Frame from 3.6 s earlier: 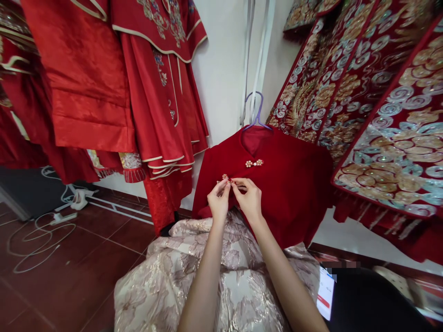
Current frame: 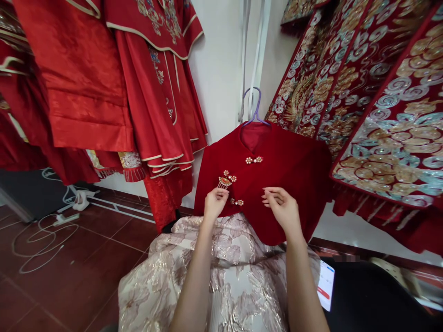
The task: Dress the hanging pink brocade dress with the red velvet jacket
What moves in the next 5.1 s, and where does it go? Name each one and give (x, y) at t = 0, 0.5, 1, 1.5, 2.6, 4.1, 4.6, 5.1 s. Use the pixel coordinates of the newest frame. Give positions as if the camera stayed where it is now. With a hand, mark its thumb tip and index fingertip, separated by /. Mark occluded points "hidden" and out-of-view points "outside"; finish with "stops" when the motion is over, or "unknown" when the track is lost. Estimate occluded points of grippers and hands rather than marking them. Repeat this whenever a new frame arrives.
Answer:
red velvet jacket: (265, 178) (265, 179) (265, 179) (266, 179) (269, 179) (279, 173) (264, 146) (261, 156)
pink brocade dress: (230, 272) (230, 272) (230, 272) (230, 272) (230, 272) (230, 272) (230, 272) (240, 245)
left hand: (227, 195)/(228, 194) (240, 206)/(237, 204) (241, 201)/(238, 201) (230, 180)/(232, 178) (252, 163)/(253, 160) (253, 156)/(238, 146) (230, 143)/(221, 145) (225, 146)/(219, 149)
right hand: (265, 192)/(264, 191) (248, 203)/(246, 201) (241, 208)/(245, 201) (247, 213)/(249, 206) (258, 219)/(265, 214) (258, 155)/(278, 145) (291, 139)/(303, 143) (296, 130)/(300, 149)

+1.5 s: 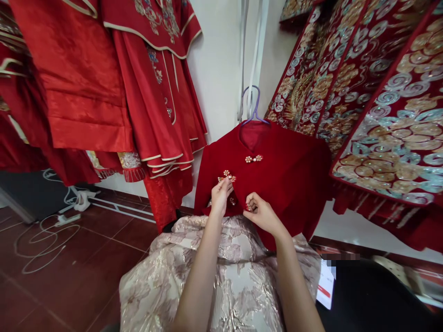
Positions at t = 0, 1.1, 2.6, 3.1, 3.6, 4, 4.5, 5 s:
red velvet jacket: (265, 179) (268, 178) (278, 172) (263, 145) (260, 156) (207, 198) stops
pink brocade dress: (230, 272) (230, 272) (230, 272) (230, 272) (239, 245) (239, 246) (238, 248) (234, 254)
left hand: (229, 179)/(231, 178) (251, 163)/(252, 160) (252, 156)/(237, 146) (229, 142)/(219, 145) (224, 146)/(218, 149) (219, 148)/(218, 151) (203, 155)/(207, 154) (210, 172)/(214, 174)
right hand: (246, 213)/(248, 206) (258, 219)/(265, 214) (257, 154)/(277, 145) (290, 138)/(302, 142) (295, 129)/(299, 149) (299, 145)/(306, 136) (320, 145)/(312, 152) unknown

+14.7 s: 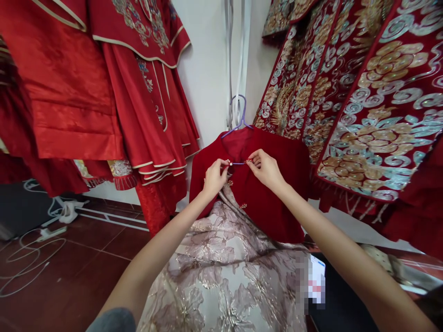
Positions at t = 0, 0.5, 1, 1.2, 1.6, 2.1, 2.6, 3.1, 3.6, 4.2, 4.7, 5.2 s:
red velvet jacket: (263, 186) (258, 186) (258, 186) (258, 185) (258, 186) (258, 186) (261, 179) (259, 174) (258, 175) (255, 176) stops
left hand: (227, 169)/(229, 165) (234, 167)/(234, 164) (234, 167)/(237, 164) (237, 169)/(238, 165) (239, 166)/(238, 164) (237, 165)/(239, 166) (240, 170)/(238, 165) (238, 173)/(243, 169) (236, 190)/(230, 183) (221, 189)/(216, 180) (220, 186)/(216, 178) (219, 180)/(218, 177)
right hand: (249, 162)/(250, 160) (244, 168)/(245, 166) (244, 165)/(244, 163) (244, 164)/(245, 163) (243, 165)/(246, 160) (242, 165)/(248, 159) (229, 193)/(242, 178) (255, 194)/(254, 189) (253, 202)/(248, 186) (236, 193)/(234, 187) (222, 181)/(220, 177) (222, 178)/(219, 175)

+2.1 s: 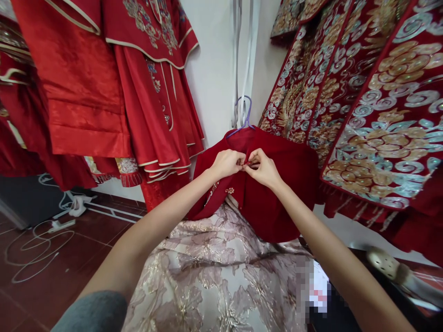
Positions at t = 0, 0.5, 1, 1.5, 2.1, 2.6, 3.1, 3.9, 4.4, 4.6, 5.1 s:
red velvet jacket: (262, 188) (264, 181) (263, 175) (261, 177) (258, 177) stops
left hand: (241, 166)/(242, 167) (243, 171)/(242, 166) (242, 174)/(247, 170) (238, 191)/(233, 183) (224, 189)/(219, 180) (223, 186)/(219, 178) (222, 180)/(221, 177) (223, 180)/(222, 177) (222, 183)/(221, 177) (217, 192)/(217, 189) (225, 215)/(220, 205)
right hand: (245, 166)/(252, 160) (231, 193)/(246, 180) (258, 196)/(257, 191) (256, 204)/(251, 188) (239, 194)/(237, 187) (225, 181)/(223, 177) (225, 178)/(222, 175) (226, 179)/(222, 176) (227, 181)/(224, 176) (239, 195)/(238, 189) (238, 209)/(239, 202)

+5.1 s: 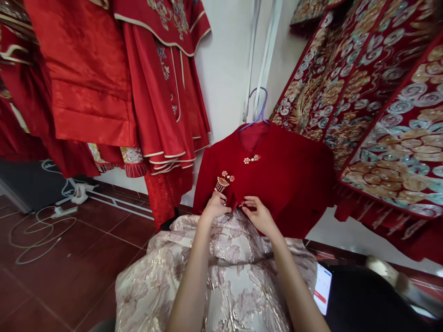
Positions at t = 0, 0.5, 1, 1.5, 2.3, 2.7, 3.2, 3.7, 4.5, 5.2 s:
left hand: (230, 211)/(226, 201) (230, 211)/(231, 205) (235, 209)/(233, 203) (233, 205)/(233, 202) (231, 203)/(232, 201) (219, 192)/(216, 186) (232, 204)/(232, 199) (234, 203)/(233, 201) (235, 196)/(232, 193) (230, 176)/(231, 177)
right hand: (245, 207)/(246, 199) (241, 207)/(243, 205) (240, 203)/(239, 202) (239, 203)/(238, 201) (238, 201)/(237, 200) (269, 191)/(267, 187) (244, 201)/(242, 197) (242, 203)/(240, 201) (240, 204)/(242, 202) (248, 207)/(248, 204)

